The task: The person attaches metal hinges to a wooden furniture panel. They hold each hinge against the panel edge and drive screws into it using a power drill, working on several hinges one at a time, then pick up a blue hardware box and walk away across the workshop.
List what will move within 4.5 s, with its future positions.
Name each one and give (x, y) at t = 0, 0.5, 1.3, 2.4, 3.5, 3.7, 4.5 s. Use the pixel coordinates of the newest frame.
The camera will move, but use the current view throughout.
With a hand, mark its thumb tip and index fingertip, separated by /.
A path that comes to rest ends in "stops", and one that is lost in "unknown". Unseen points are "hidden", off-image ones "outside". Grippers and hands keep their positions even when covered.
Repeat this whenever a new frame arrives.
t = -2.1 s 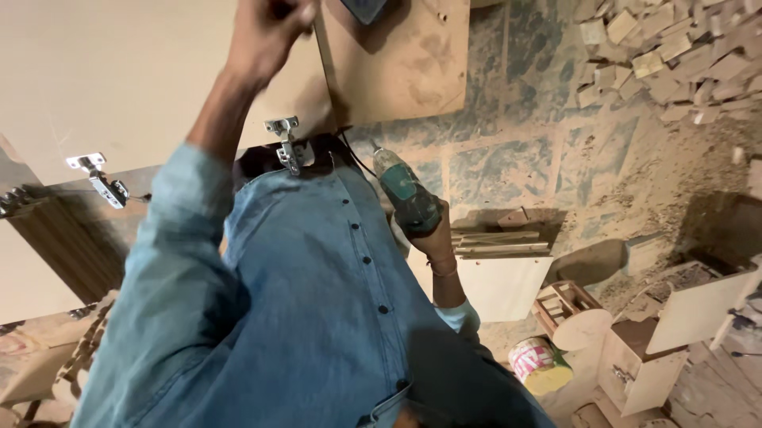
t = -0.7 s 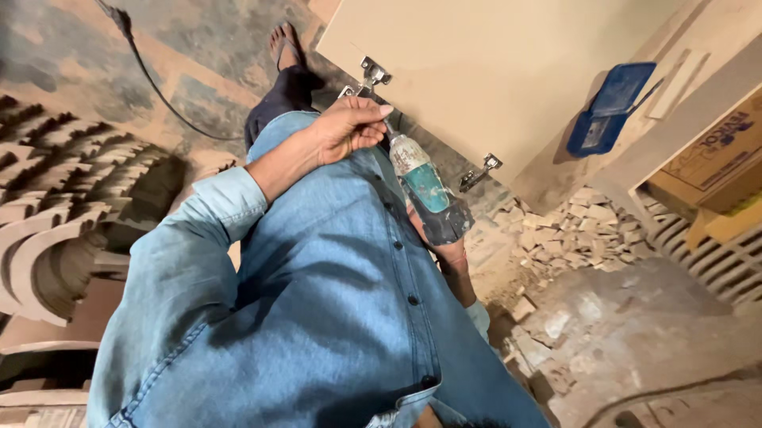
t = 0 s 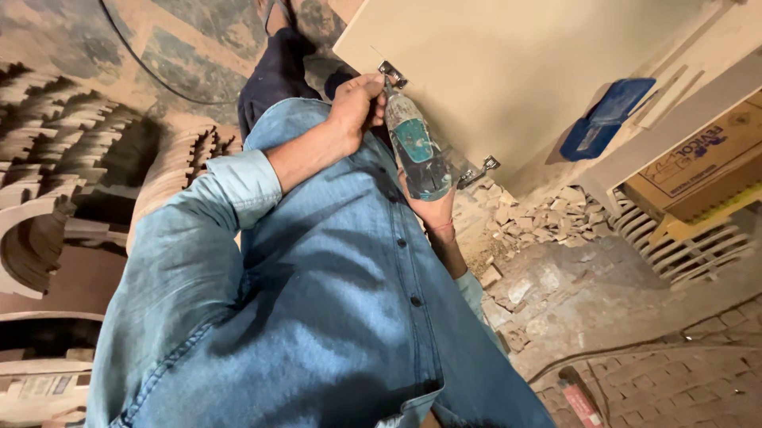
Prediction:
teal power drill: (416, 145) (413, 126) (398, 80) (398, 85) (565, 225) (567, 230) (574, 250)
left hand: (382, 80)/(393, 83) (376, 62)/(388, 67) (439, 130)/(436, 105) (437, 148)/(444, 128) (521, 291)/(535, 292) (512, 289)/(524, 291) (477, 292)/(479, 292)
right hand: (401, 172)/(409, 162) (396, 153)/(408, 143) (398, 135)/(409, 110) (400, 137)/(409, 121) (559, 230)/(585, 233) unknown

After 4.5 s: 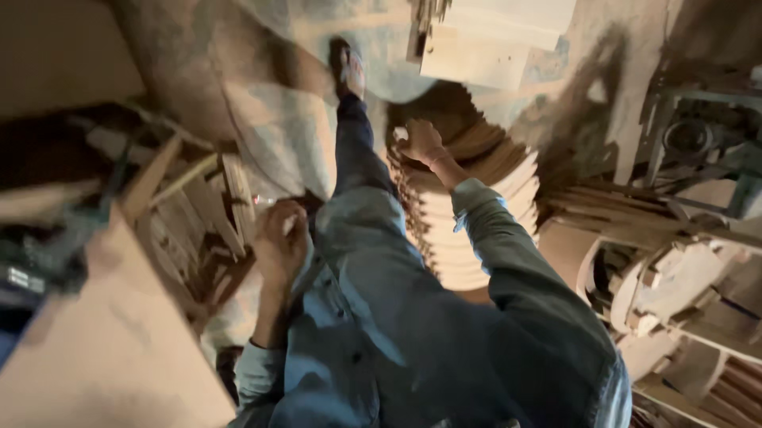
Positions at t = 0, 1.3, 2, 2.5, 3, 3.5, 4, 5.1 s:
wooden panel with two hinge holes: (476, 53) outside (432, 13) (342, 213) outside outside outside outside
left hand: (298, 213)/(294, 210) (429, 63)/(427, 59) (356, 111)/(350, 101) (297, 249)/(311, 228) (401, 425)/outside (315, 416)/(304, 416) (271, 400)/(259, 383) outside
right hand: (393, 139)/(400, 126) outside (470, 25)/(480, 30) (417, 164)/(406, 157) (368, 262)/(361, 269) (239, 315)/(230, 357) (218, 311)/(209, 313) outside

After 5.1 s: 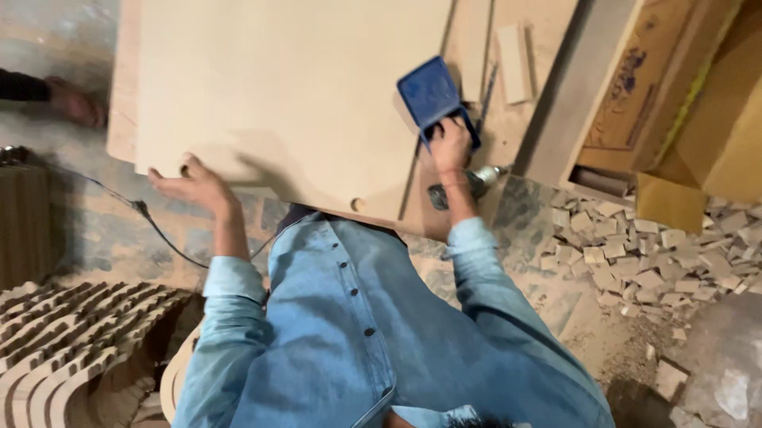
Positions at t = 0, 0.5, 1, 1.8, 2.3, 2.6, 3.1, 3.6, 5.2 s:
wooden panel with two hinge holes: (292, 89) (294, 180) stops
metal hinge: hidden hidden outside (305, 160) (301, 144) stops
metal hinge: hidden hidden outside (323, 130) stops
small wooden marking block: (514, 64) (514, 64) (514, 64) hidden hidden (450, 199) (334, 216) (363, 187) hidden
dark pencil: (487, 95) (487, 95) (487, 95) (487, 95) (487, 95) (487, 95) (492, 82) (515, 75) (211, 119)
right hand: (431, 114)/(436, 105) (434, 112)/(442, 109) (491, 203)/(497, 196) (505, 116)/(505, 128) unknown

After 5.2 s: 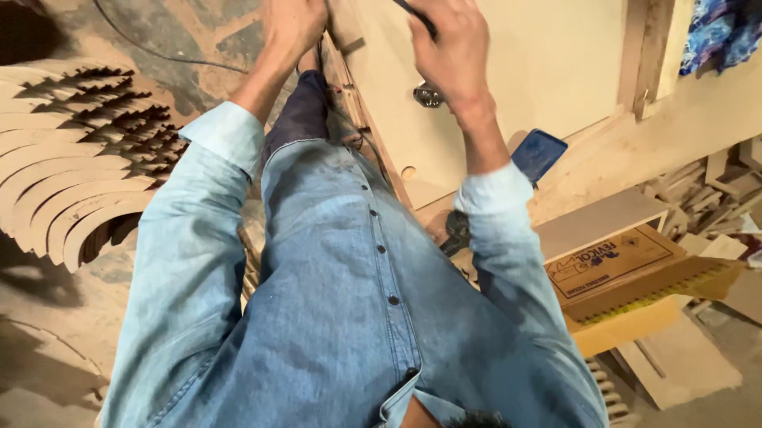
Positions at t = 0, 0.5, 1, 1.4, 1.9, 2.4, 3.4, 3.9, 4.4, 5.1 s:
metal hinge: (426, 95) (426, 95) (426, 95) (426, 95) (426, 95) (415, 106) (379, 176) (384, 182) (382, 177) (380, 175)
small wooden marking block: hidden hidden (396, 98) (519, 213) (520, 212) (520, 212) hidden hidden hidden hidden
dark pencil: (414, 14) (486, 81) (533, 126) (569, 248) hidden hidden hidden hidden hidden hidden

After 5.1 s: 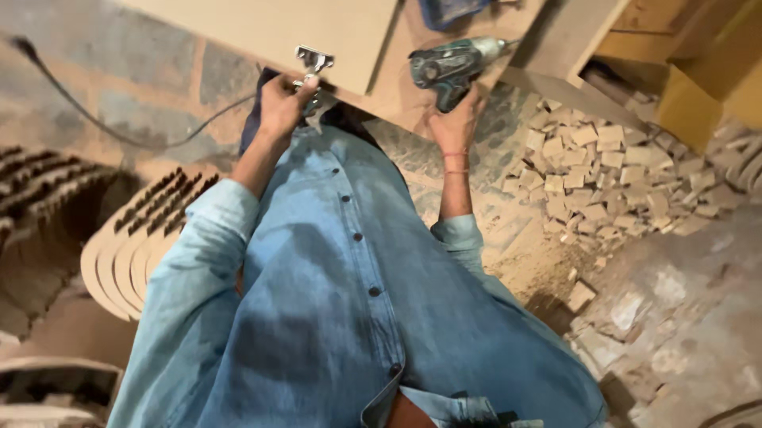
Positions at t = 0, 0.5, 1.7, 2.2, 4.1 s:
teal power drill: (452, 65) (470, 86) (397, 148) (401, 152) (442, 190)
metal hinge: (312, 71) (308, 67) (309, 66) (309, 64) (369, 63)
left hand: (323, 70)/(317, 78) (322, 74)/(317, 81) (322, 84)/(316, 90) (314, 88)/(304, 93) (509, 47)/(528, 30)
right hand: (427, 91)/(482, 59) (442, 97)/(479, 80) (381, 166)/(395, 143) (388, 172)/(403, 154) (429, 199)/(451, 189)

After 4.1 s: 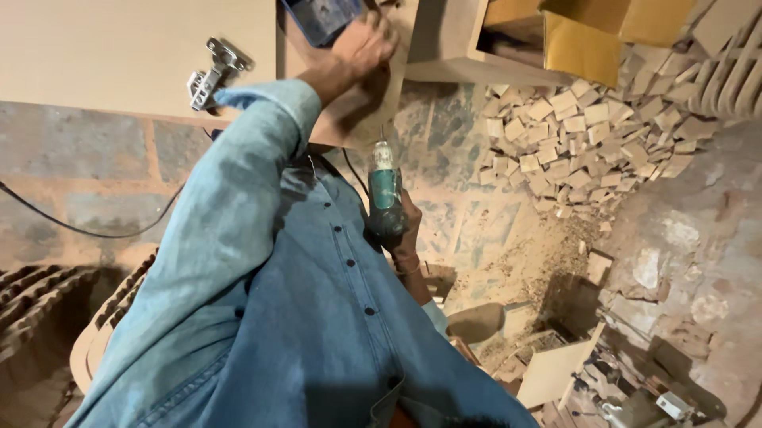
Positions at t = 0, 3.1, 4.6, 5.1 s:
teal power drill: (383, 193) (384, 198) (356, 213) (365, 204)
left hand: (395, 40)/(406, 20) (239, 27)/(240, 27) unknown
right hand: (368, 205)/(386, 188) (372, 213)/(388, 194) (353, 221)/(361, 199) (357, 217)/(369, 193)

